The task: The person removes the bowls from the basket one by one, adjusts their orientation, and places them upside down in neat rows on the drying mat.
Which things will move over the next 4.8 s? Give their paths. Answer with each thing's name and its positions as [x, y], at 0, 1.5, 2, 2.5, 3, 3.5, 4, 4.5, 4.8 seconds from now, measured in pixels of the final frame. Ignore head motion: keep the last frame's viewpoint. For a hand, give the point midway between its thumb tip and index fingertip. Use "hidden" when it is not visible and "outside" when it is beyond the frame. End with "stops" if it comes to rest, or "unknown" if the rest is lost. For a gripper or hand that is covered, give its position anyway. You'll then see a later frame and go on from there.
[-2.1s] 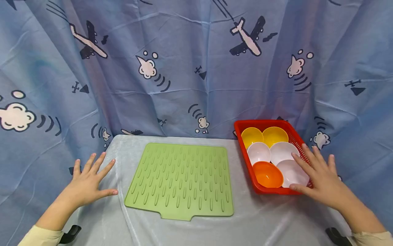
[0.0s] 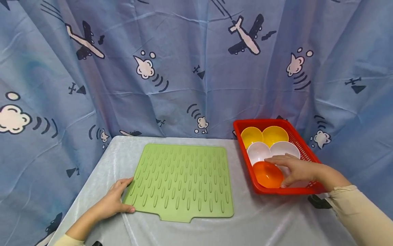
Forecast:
orange bowl: [268, 175] [268, 174] [268, 167] [265, 160] [238, 169] [212, 178] [209, 184] [206, 183] [205, 183]
left hand: [142, 191] [143, 193] [143, 193] [142, 194] [156, 180] [192, 179] [198, 180] [202, 186] [201, 184]
right hand: [278, 174] [275, 175] [274, 168] [271, 160] [243, 168] [218, 179] [215, 183] [213, 184] [211, 183]

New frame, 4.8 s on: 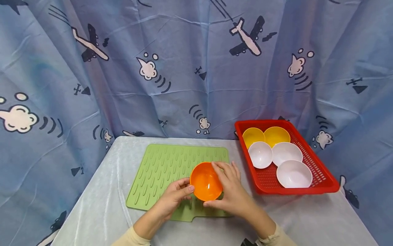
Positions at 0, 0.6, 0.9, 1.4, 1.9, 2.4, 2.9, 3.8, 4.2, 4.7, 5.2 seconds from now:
orange bowl: [206, 182] [199, 175] [201, 179] [202, 180] [200, 178] [179, 157] [159, 147] [156, 153] stops
left hand: [202, 183] [199, 180] [200, 184] [198, 180] [196, 178] [177, 157] [159, 147] [156, 151] [161, 146] stops
right hand: [213, 182] [219, 173] [216, 177] [216, 179] [213, 177] [192, 158] [172, 147] [168, 152] [167, 152] [172, 148] [184, 142]

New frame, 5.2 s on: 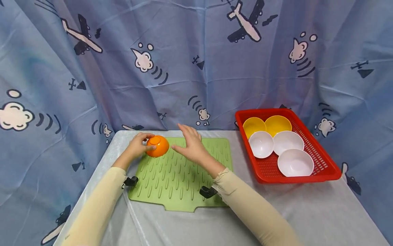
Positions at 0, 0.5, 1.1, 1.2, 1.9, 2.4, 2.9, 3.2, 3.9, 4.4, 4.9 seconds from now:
small white bowl: [261, 145] [261, 145] [261, 145] [261, 145] [261, 145] [261, 147] [261, 145] [262, 137] [257, 133] [241, 143] [222, 159]
right hand: [182, 135] [227, 137] [264, 136] [266, 137] [268, 143] [268, 147] [268, 144] [268, 137] [264, 133] [248, 144] [229, 159]

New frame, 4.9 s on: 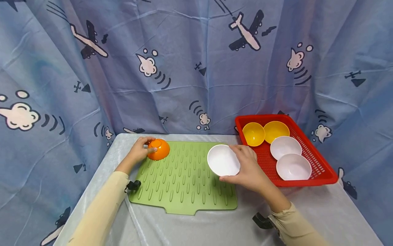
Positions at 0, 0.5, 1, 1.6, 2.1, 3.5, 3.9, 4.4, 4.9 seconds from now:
small white bowl: [223, 161] [216, 169] [214, 173] [210, 176] [212, 174] [204, 175] [205, 179] [206, 179] [205, 174]
left hand: [163, 144] [162, 143] [186, 164] [205, 178] [208, 178] [202, 181] [205, 184] [205, 181] [201, 174]
right hand: [230, 162] [223, 169] [220, 173] [217, 177] [218, 175] [223, 170] [221, 175] [219, 177] [219, 173]

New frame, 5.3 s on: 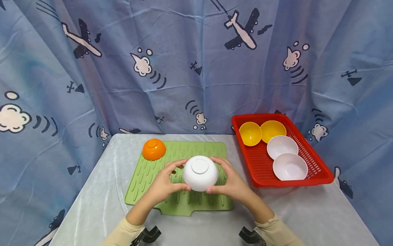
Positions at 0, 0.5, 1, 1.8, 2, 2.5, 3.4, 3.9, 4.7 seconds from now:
small white bowl: [200, 174] [192, 159] [187, 149] stops
left hand: [197, 173] [190, 160] [186, 150] [185, 152] [185, 154] [191, 146] stops
right hand: [213, 173] [206, 160] [200, 150] [199, 150] [198, 151] [198, 151] [196, 146] [233, 122] [258, 134]

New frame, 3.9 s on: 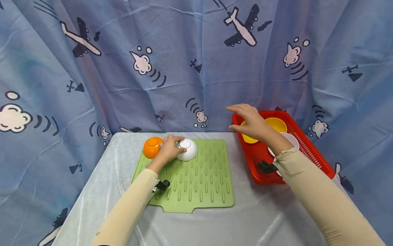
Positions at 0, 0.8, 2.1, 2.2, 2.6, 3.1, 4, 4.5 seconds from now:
yellow bowl: [249, 135] [250, 131] [252, 117] [249, 119] [224, 139] [208, 159] [203, 166] [201, 167]
left hand: [192, 144] [192, 144] [192, 144] [192, 144] [192, 143] [188, 145] [200, 171] [200, 171]
right hand: [234, 119] [259, 131] [261, 118] [258, 120] [233, 141] [218, 159] [213, 167] [219, 159]

